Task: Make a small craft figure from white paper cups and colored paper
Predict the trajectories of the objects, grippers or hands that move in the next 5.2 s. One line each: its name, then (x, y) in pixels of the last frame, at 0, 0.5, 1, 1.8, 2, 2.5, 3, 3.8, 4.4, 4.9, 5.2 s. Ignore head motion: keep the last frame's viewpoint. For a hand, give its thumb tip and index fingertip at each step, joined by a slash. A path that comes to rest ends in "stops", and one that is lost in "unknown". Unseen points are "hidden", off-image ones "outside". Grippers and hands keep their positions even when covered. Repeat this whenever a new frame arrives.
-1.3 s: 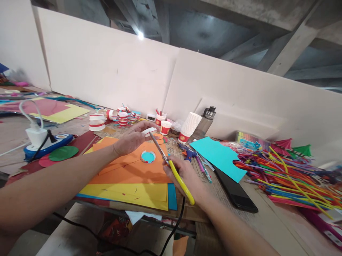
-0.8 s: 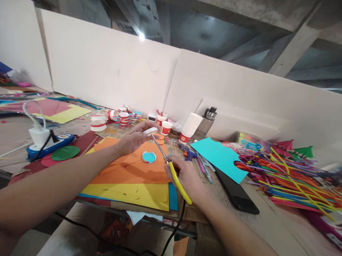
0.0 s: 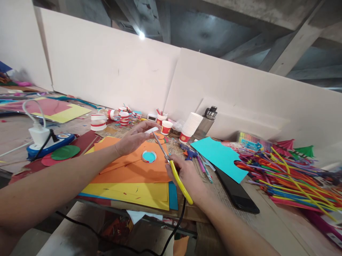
left hand: (152, 134)/(159, 128) (152, 134)/(159, 128) (153, 134)/(159, 127) (149, 132)/(155, 127) (149, 130)/(156, 126) (151, 127)/(159, 124) (152, 132)/(159, 124) (155, 133)/(159, 124) (153, 134)/(160, 124) (152, 133)/(161, 128) (151, 131)/(160, 127)

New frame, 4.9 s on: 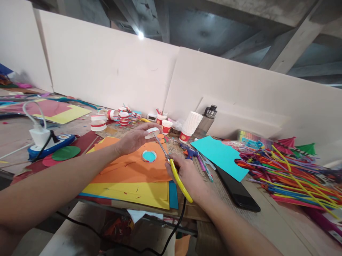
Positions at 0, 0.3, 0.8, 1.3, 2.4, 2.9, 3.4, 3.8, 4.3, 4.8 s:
yellow and red scissors: (170, 163) (171, 163) (173, 162) (173, 163) (173, 161) (177, 158) stops
left hand: (151, 133)/(161, 127) (150, 130)/(159, 126) (150, 133)/(158, 128) (151, 133)/(159, 128) (151, 131)/(156, 128) (150, 124)/(154, 129) (151, 126)/(155, 133) (153, 126)/(156, 134) (153, 127)/(154, 136) (153, 128)/(155, 138)
right hand: (168, 163)/(165, 164) (167, 165)/(169, 169) (166, 162)/(168, 169) (166, 163)/(166, 169) (163, 164)/(172, 171) (175, 161)/(172, 156) (184, 157)/(177, 145) (183, 158)/(177, 147) (180, 158)/(175, 151) (181, 157)/(175, 148)

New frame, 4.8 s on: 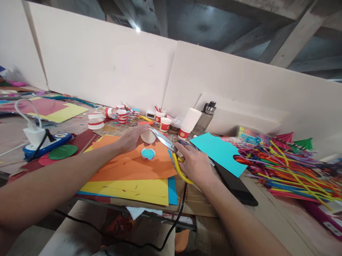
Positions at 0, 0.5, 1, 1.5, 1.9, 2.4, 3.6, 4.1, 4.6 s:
yellow and red scissors: (176, 154) (176, 154) (177, 153) (181, 153) (172, 158) (175, 164) stops
blue hot glue gun: (184, 143) (184, 143) (184, 143) (184, 143) (184, 143) (190, 151) hidden (188, 135) (184, 137)
left hand: (151, 125)/(154, 135) (150, 125)/(155, 135) (151, 125)/(154, 136) (149, 124)/(155, 129) (151, 126)/(158, 130) (147, 124)/(153, 126) (147, 126)/(155, 127) (148, 128)/(155, 127) (150, 127)/(157, 128)
right hand: (180, 154)/(174, 145) (180, 154)/(174, 144) (180, 155)/(174, 145) (180, 153)/(178, 152) (174, 162)/(173, 159) (187, 147)/(189, 153) unknown

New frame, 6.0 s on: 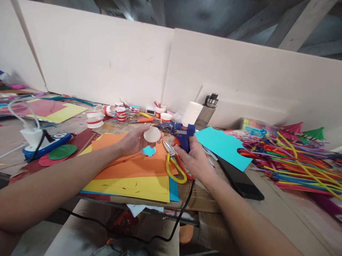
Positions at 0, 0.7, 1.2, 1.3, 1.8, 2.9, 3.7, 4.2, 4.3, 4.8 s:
white paper cup bottom piece: (152, 134) (151, 131) (150, 128) (151, 127) (151, 128) (151, 126) (150, 127) (150, 129) (149, 128) (154, 132)
blue hot glue gun: (182, 133) (182, 132) (183, 131) (184, 131) (184, 131) (186, 131) (187, 130) (197, 132) (196, 135) (185, 143)
left hand: (151, 126)/(159, 135) (151, 127)/(158, 125) (152, 131)/(158, 122) (151, 131)/(158, 122) (152, 131)/(158, 122) (150, 130)/(157, 122) (150, 130)/(157, 123) (151, 130)/(155, 127) (150, 130)/(155, 127) (155, 134)/(160, 130)
right hand: (174, 145)/(176, 127) (175, 145)/(175, 133) (175, 144)/(176, 136) (176, 144)/(176, 136) (178, 144)/(179, 139) (178, 143)/(179, 138) (179, 142)/(181, 137) (190, 138)/(193, 138) (191, 140)/(193, 142) (178, 139)/(178, 137)

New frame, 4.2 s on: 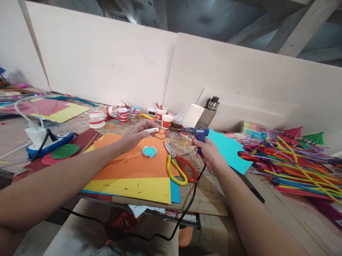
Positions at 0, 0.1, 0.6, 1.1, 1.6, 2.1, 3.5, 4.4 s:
white paper cup bottom piece: (152, 130) (152, 130) (156, 134) (164, 143) (165, 143) (165, 143) (162, 142) (157, 140)
blue hot glue gun: (198, 134) (197, 137) (187, 145) hidden hidden hidden hidden (195, 142)
left hand: (154, 131)/(158, 128) (153, 132)/(157, 129) (158, 135)/(162, 131) (168, 144)/(170, 142) (170, 146)/(170, 144) (170, 145)/(169, 145) (167, 145)/(167, 145) (160, 143)/(162, 142)
right hand: (192, 140)/(195, 141) (192, 143)/(194, 144) (180, 141)/(180, 138) (169, 144)/(169, 147) (170, 145)/(171, 148) (170, 145)/(171, 149) (168, 148)/(165, 146) (192, 148)/(194, 150)

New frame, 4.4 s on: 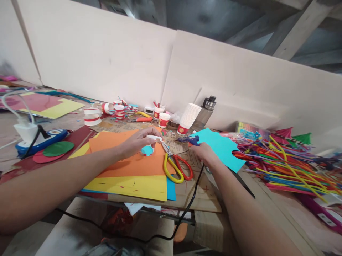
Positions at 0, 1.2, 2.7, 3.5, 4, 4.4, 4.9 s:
white paper cup bottom piece: (154, 138) (154, 146) (153, 145) stops
blue hot glue gun: (191, 140) (182, 135) stops
left hand: (157, 141)/(159, 139) (159, 150)/(160, 149) (157, 147)/(158, 146) (156, 147)/(157, 144) (158, 148)/(160, 146) (157, 145)/(158, 144) (153, 142)/(159, 141)
right hand: (189, 146)/(190, 149) (189, 154)/(181, 141) (190, 154)/(182, 142) (190, 154)/(182, 142) (189, 155)/(182, 141) (191, 153)/(185, 143) (190, 153)/(186, 142)

